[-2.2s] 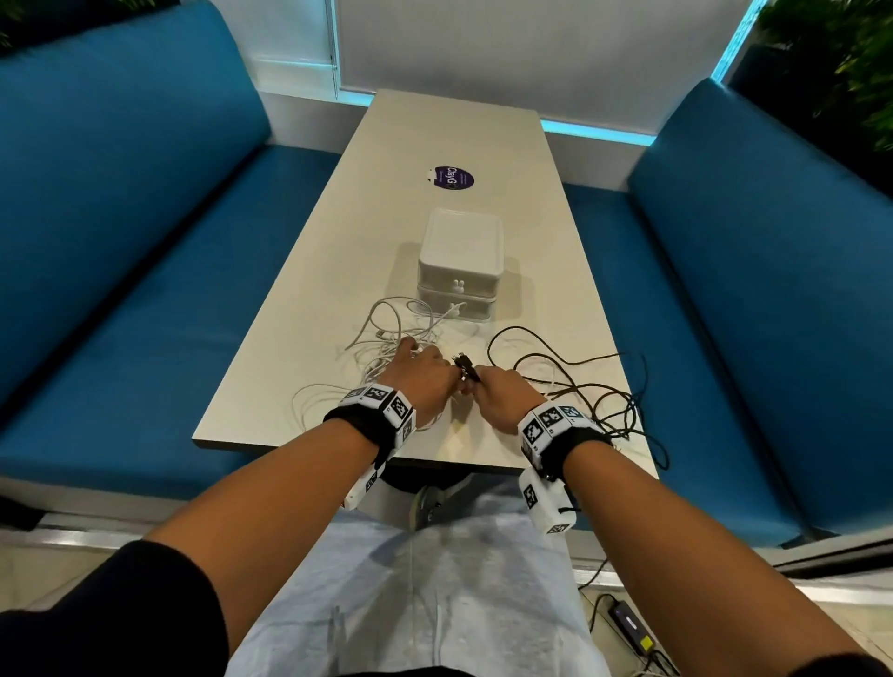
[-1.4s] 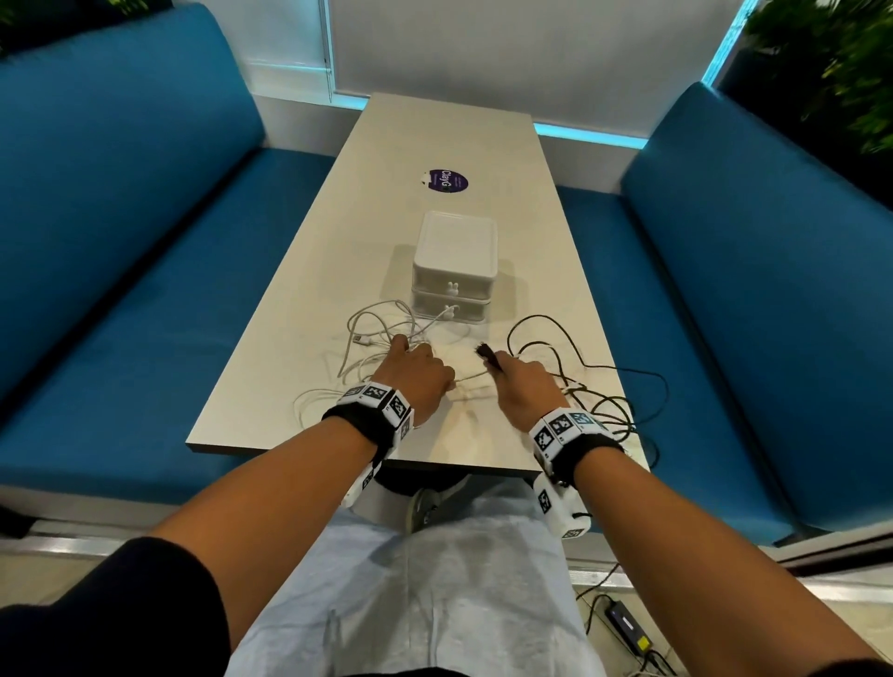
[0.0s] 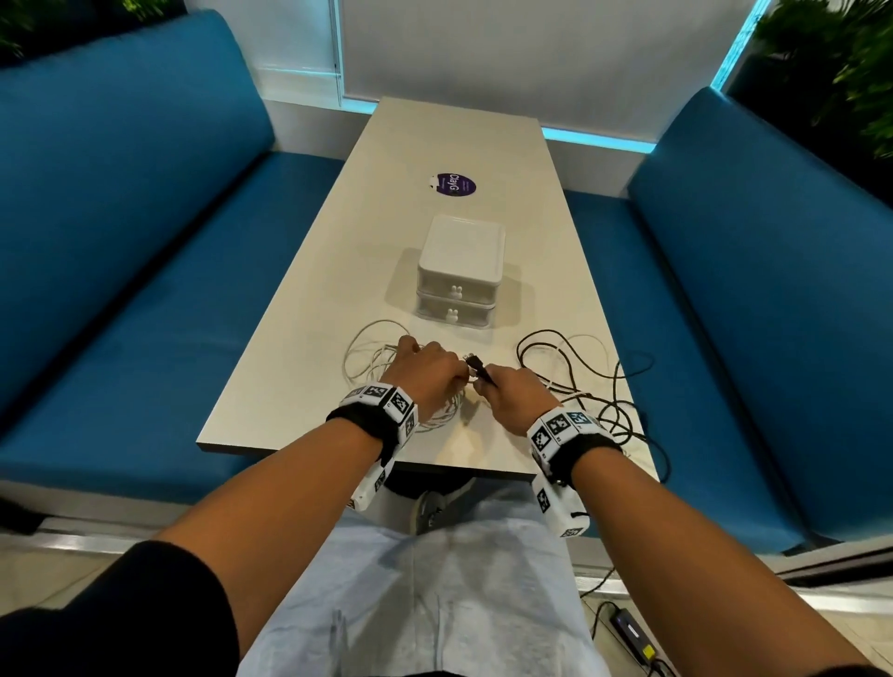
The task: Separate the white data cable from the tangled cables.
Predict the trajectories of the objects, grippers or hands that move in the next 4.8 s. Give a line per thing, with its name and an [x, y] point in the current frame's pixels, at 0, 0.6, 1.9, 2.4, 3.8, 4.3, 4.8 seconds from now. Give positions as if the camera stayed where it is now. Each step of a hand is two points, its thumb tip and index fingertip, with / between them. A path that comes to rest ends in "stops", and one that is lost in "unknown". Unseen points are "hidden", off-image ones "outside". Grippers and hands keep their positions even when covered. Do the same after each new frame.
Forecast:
tangled white cables: [391, 366] [437, 392] [444, 398] [450, 392] [454, 390] [443, 396] [451, 379]
bunch of black and white cables: [558, 371] [553, 358] [553, 357] [551, 358] [541, 356] [544, 357] [549, 361]
left hand: [458, 375]/[460, 384] [427, 379]/[460, 350] [435, 374]/[456, 357] [451, 354]/[455, 348] [430, 370]/[433, 357] [457, 359]/[430, 364] [412, 358]/[408, 354]
right hand: [480, 382]/[487, 391] [527, 372]/[528, 384] [523, 360]/[525, 375] [529, 364]/[531, 373] [507, 356]/[513, 372] [517, 360]/[526, 369] [535, 364]/[543, 374]

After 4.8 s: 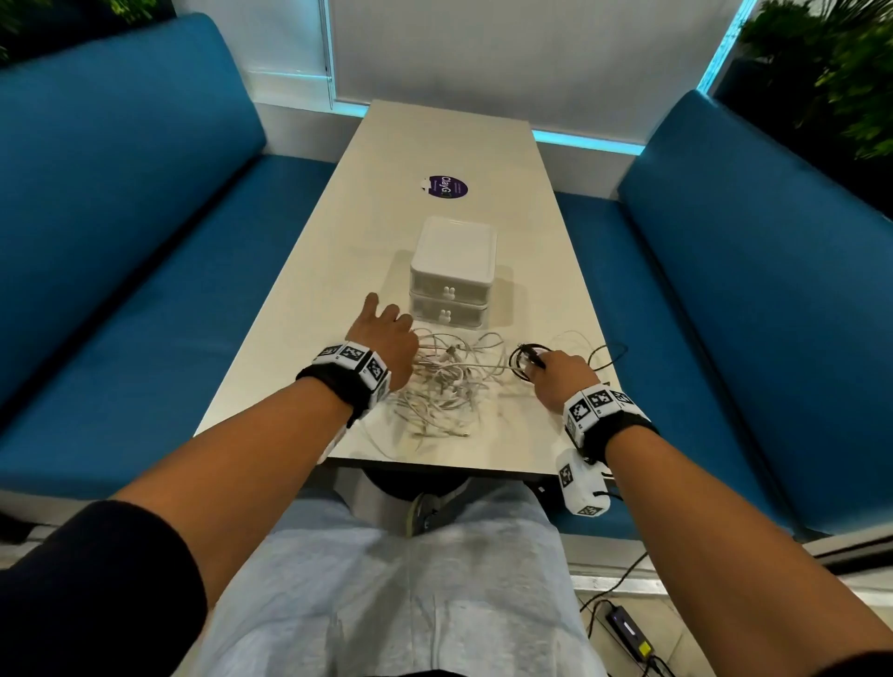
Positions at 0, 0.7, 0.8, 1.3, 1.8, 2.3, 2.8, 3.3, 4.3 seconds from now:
tangled white cables: [444, 380] [407, 346] [405, 344] [399, 347] [385, 350] [382, 358] [382, 359] [363, 358] [377, 357]
bunch of black and white cables: [541, 360] [534, 356] [532, 357] [534, 358] [535, 361] [534, 359] [543, 361] [573, 373] [583, 363]
left hand: [405, 359]/[401, 355] [502, 361]/[505, 326] [503, 364]/[503, 325] [469, 368]/[485, 365] [442, 371]/[460, 361] [451, 377]/[487, 361] [462, 368]/[450, 371] [433, 360]/[432, 361] [439, 358]/[455, 336]
right hand: [527, 364]/[535, 374] [506, 368]/[510, 383] [503, 372]/[506, 388] [503, 372]/[508, 387] [512, 374]/[518, 389] [510, 371]/[515, 385] [538, 364]/[544, 375] [603, 378]/[606, 384] [590, 384]/[589, 389]

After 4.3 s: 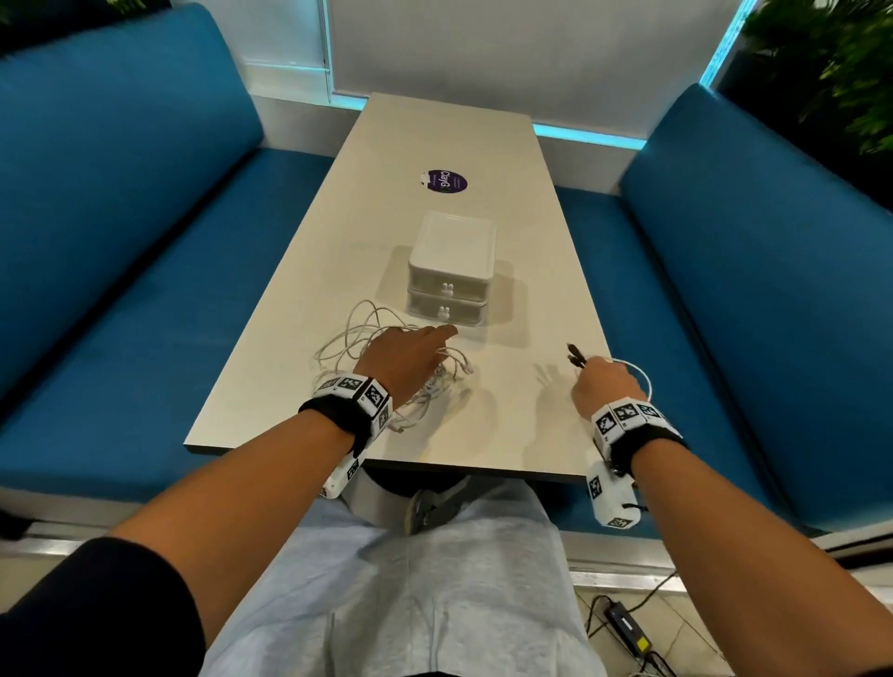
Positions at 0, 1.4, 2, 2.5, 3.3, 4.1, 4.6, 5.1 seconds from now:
tangled white cables: [374, 355] [372, 357] [369, 355] [372, 356] [360, 354] [359, 355] [353, 350] [360, 354]
bunch of black and white cables: [583, 360] [542, 359] [544, 356] [536, 367] [536, 364] [529, 372] [556, 367] [532, 371]
left hand: [437, 355]/[453, 333] [475, 384]/[485, 376] [468, 385]/[459, 386] [480, 393]/[471, 392] [459, 373]/[450, 375] [452, 381]/[451, 383] [446, 370]/[439, 380] [458, 372]/[459, 374]
right hand: [590, 382]/[589, 386] [509, 347]/[501, 360] [515, 349]/[513, 356] [475, 357]/[476, 375] [490, 360]/[494, 367] [472, 374]/[470, 383] [527, 375]/[529, 380] [477, 371]/[473, 380]

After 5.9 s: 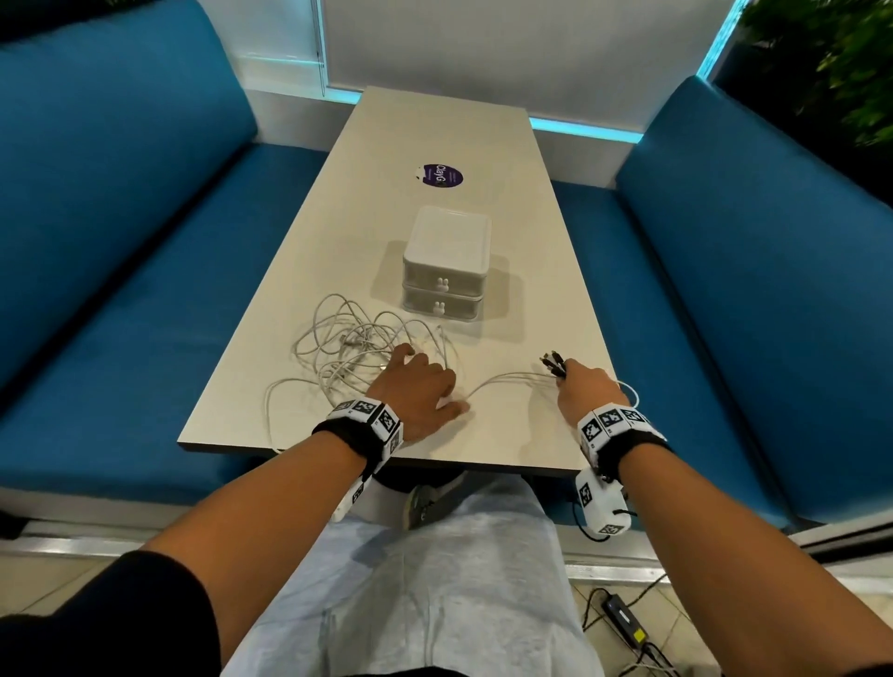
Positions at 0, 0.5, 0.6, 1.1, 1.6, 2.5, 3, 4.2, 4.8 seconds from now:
bunch of black and white cables: [561, 368] [540, 338] [509, 350] [518, 365] [544, 353] [562, 366] [493, 364] [562, 350] [517, 355]
left hand: [461, 398]/[437, 398] [439, 389]/[447, 393] [445, 391]/[459, 386] [444, 370]/[452, 377] [448, 368]/[449, 371] [429, 356]/[427, 360] [463, 361]/[458, 365] [438, 351]/[432, 340] [450, 357]/[458, 367]
right hand: [566, 380]/[570, 384] [533, 341]/[529, 344] [503, 357]/[492, 358] [520, 372]/[522, 375] [556, 367]/[552, 365] [567, 377]/[566, 382] [486, 370]/[481, 371] [574, 368]/[573, 369] [519, 367]/[506, 375]

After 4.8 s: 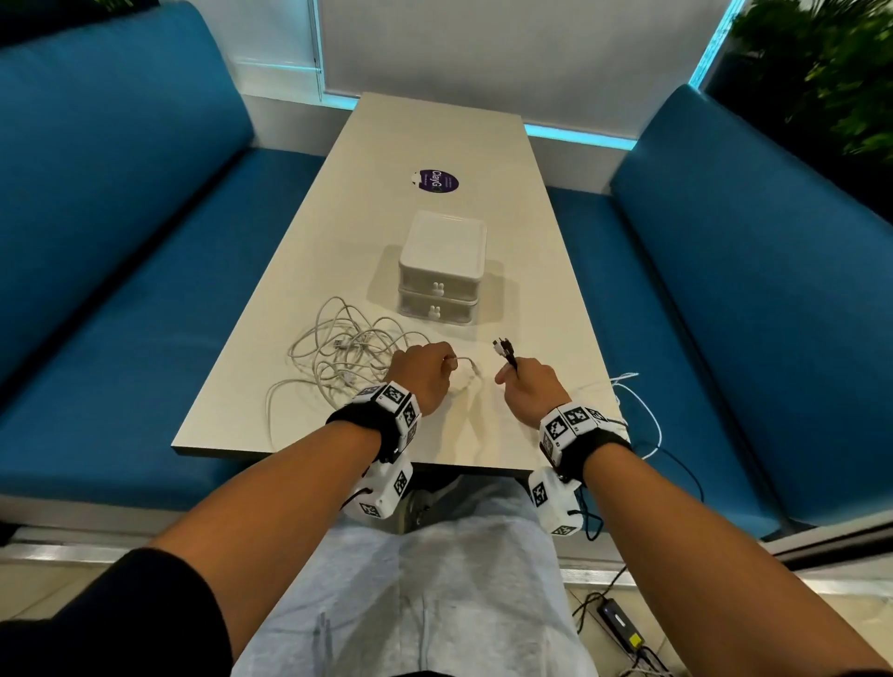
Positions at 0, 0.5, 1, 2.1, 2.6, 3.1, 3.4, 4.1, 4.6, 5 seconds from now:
bunch of black and white cables: [512, 359] [496, 344] [491, 351] [464, 349] [496, 369] [469, 356] [467, 368] [522, 350] [471, 362] [513, 360]
left hand: [445, 361]/[454, 371] [448, 382]/[457, 390] [458, 379]/[453, 390] [445, 399]/[450, 407] [444, 377]/[437, 380] [455, 371]/[454, 378] [452, 382]/[441, 389] [439, 365]/[434, 374] [445, 370]/[445, 379] [439, 367]/[441, 380]
right hand: [513, 371]/[501, 379] [483, 356]/[467, 368] [486, 357]/[483, 376] [455, 355]/[462, 383] [501, 377]/[512, 385] [466, 364]/[463, 377] [463, 385]/[466, 390] [526, 363]/[530, 365] [476, 378]/[472, 387] [520, 372]/[515, 384]

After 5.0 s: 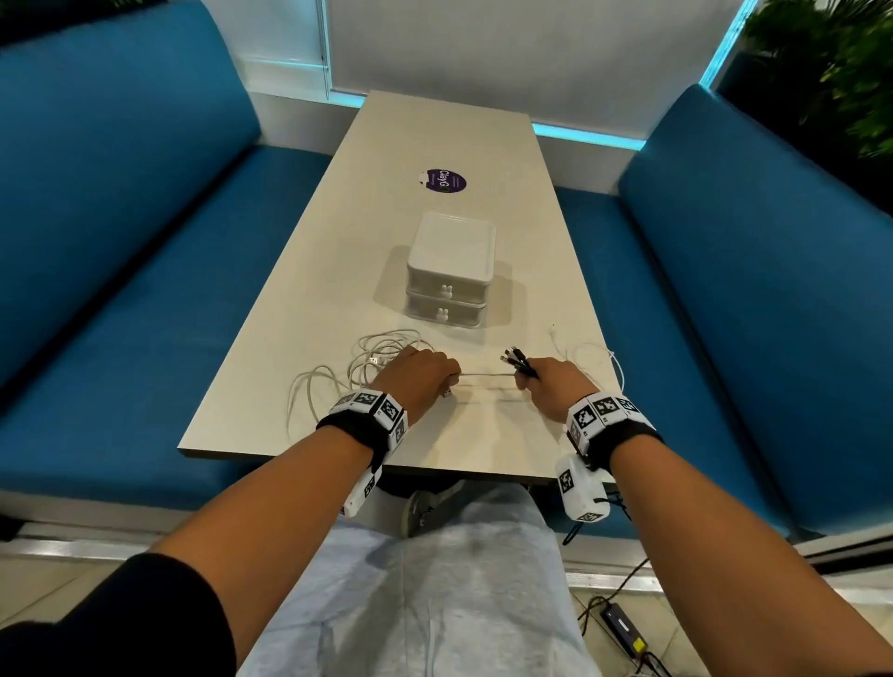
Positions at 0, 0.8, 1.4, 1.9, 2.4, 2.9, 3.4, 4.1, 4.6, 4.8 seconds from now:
tangled white cables: [368, 364] [398, 386] [422, 388] [425, 396] [432, 397] [446, 384] [443, 384] [458, 383] [441, 375] [439, 378]
bunch of black and white cables: [522, 364] [502, 348] [495, 362] [534, 352] [479, 360] [501, 352] [515, 350] stops
left hand: [447, 371]/[449, 384] [424, 367]/[433, 360] [432, 367]/[444, 371] [438, 365]/[443, 373] [452, 363]/[457, 374] [443, 379]/[463, 336] [424, 370]/[440, 360] [442, 350]/[438, 358] [418, 357]/[432, 344] [424, 355]/[443, 346]
right hand: [529, 377]/[523, 389] [497, 370]/[500, 363] [503, 375]/[501, 375] [537, 365]/[536, 372] [487, 383]/[476, 385] [512, 376]/[501, 379] [525, 370]/[517, 372] [515, 375]/[503, 377] [525, 377]/[515, 377] [522, 379]/[511, 374]

